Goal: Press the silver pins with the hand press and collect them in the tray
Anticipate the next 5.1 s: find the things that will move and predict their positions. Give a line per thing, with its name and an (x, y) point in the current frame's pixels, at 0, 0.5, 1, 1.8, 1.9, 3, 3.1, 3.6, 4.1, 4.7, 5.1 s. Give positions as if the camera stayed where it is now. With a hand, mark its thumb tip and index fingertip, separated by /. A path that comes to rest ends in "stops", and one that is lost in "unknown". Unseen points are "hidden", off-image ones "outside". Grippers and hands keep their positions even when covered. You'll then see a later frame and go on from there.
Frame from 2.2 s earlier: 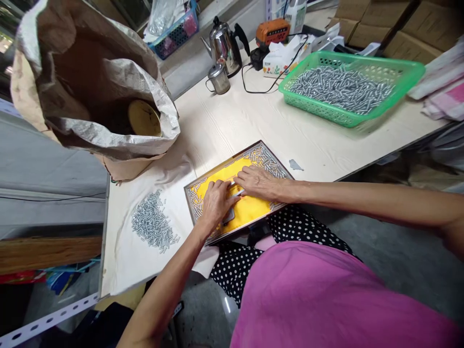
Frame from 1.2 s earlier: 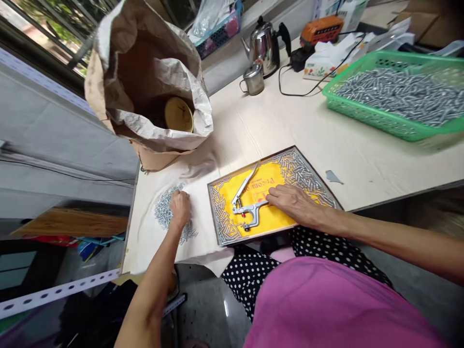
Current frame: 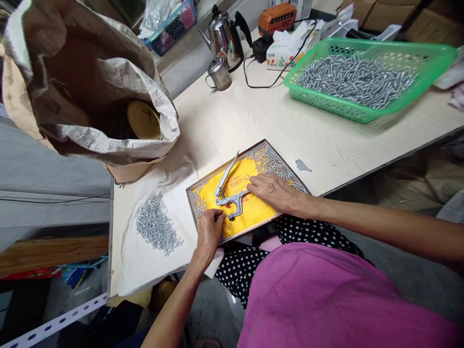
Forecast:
silver hand press pliers: (231, 197) (231, 196) (231, 196) (232, 199) (232, 199) (234, 204) (234, 204) (235, 207) (242, 205) (236, 199) (224, 208)
small silver pin: (223, 214) (227, 212) (228, 212) (229, 213) (229, 213) (230, 218) (231, 219) (231, 219) hidden hidden hidden
left hand: (223, 214)/(225, 215) (233, 207)/(227, 211) (233, 208)/(229, 214) (234, 209)/(229, 216) (234, 209)/(229, 216) (235, 217)/(231, 223) (234, 217)/(230, 223) (234, 217)/(230, 225) (244, 208)/(240, 191) (239, 199)/(235, 189) (212, 185)/(215, 180)
right hand: (254, 189)/(254, 193) (254, 189)/(254, 193) (255, 189)/(253, 193) (245, 197)/(233, 178) (245, 197)/(232, 179) (242, 171)/(244, 175) (244, 172)/(246, 177) (254, 208)/(236, 184) (242, 204)/(231, 191) (243, 193)/(238, 187) (243, 197)/(244, 199)

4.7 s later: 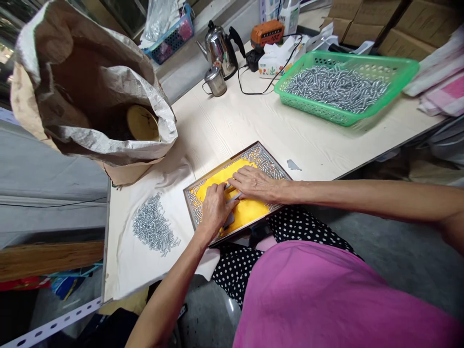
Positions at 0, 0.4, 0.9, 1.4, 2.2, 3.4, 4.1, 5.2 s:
silver hand press pliers: (231, 198) (220, 207) (224, 203) (227, 201) (231, 198) (235, 203) (234, 203) (230, 206)
small silver pin: hidden hidden hidden (222, 211) (229, 213) (234, 218) (233, 215) hidden
left hand: (235, 199)/(230, 189) (208, 185)/(211, 181) (161, 213)/(166, 217) (223, 209)/(224, 213) (229, 210)/(229, 216) (233, 217)/(233, 224) (234, 212)/(228, 207) (225, 187)/(227, 187)
right hand: (238, 193)/(233, 187) (238, 196)/(240, 199) (246, 194)/(245, 199) (246, 193)/(246, 196) (253, 188)/(254, 191) (234, 181)/(234, 180) (245, 201)/(239, 185) (240, 196)/(241, 192)

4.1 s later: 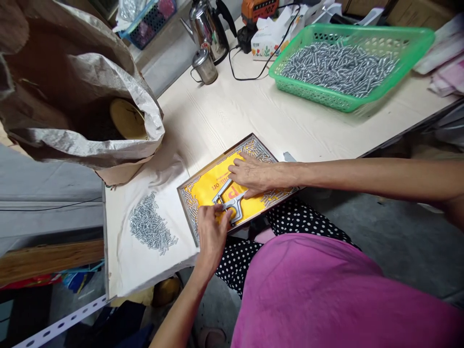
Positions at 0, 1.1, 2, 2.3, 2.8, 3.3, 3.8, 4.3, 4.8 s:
small silver pin: hidden hidden hidden (158, 206) (222, 213) (224, 218) (223, 219) (224, 219) (223, 213)
left hand: (230, 209)/(223, 205) (220, 183)/(221, 183) (155, 209)/(160, 209) (160, 208)/(163, 207) (227, 211)/(223, 216) (226, 215)/(224, 221) (229, 215)/(225, 224) (230, 214)/(224, 225) (227, 211)/(220, 210)
right hand: (241, 197)/(234, 180) (235, 192)/(236, 188) (243, 193)/(242, 198) (242, 191)/(243, 194) (243, 190)/(245, 193) (243, 191)/(244, 192) (242, 196)/(228, 173) (240, 194)/(222, 176) (241, 196)/(234, 180)

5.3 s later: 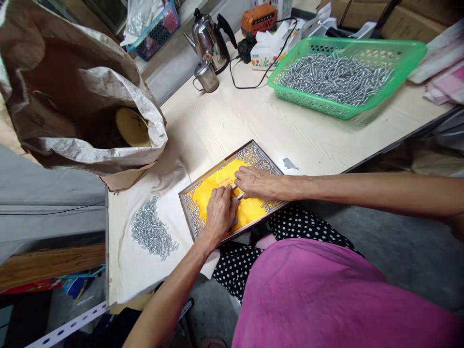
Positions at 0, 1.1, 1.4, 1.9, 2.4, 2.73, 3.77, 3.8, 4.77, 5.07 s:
silver hand press pliers: (236, 197) (223, 201) (222, 201) (223, 200) (223, 200) (224, 199) (223, 199) (223, 199) (231, 198) (230, 198)
small silver pin: hidden hidden hidden (161, 204) (214, 216) (220, 214) (221, 214) (221, 214) hidden hidden
left hand: (235, 200)/(234, 188) (157, 210)/(161, 209) (154, 210)/(158, 210) (163, 204)/(164, 205) (213, 216)/(213, 218) (222, 212)/(221, 215) (226, 210)/(222, 219) (226, 209)/(222, 219) (233, 198)/(226, 181) (232, 197)/(230, 192)
right hand: (242, 193)/(240, 187) (245, 194)/(246, 199) (247, 195)/(245, 200) (244, 193)/(244, 196) (245, 192)/(244, 195) (245, 193)/(243, 195) (240, 199)/(229, 177) (240, 199)/(227, 176) (233, 197)/(229, 185) (235, 187)/(237, 189)

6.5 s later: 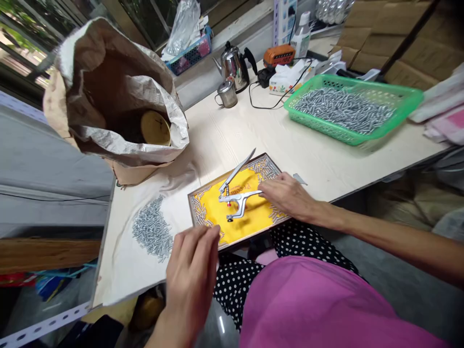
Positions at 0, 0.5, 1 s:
silver hand press pliers: (235, 195) (230, 205) (246, 171)
right hand: (262, 192)/(263, 197) (249, 203)/(250, 207) (273, 180)/(273, 180)

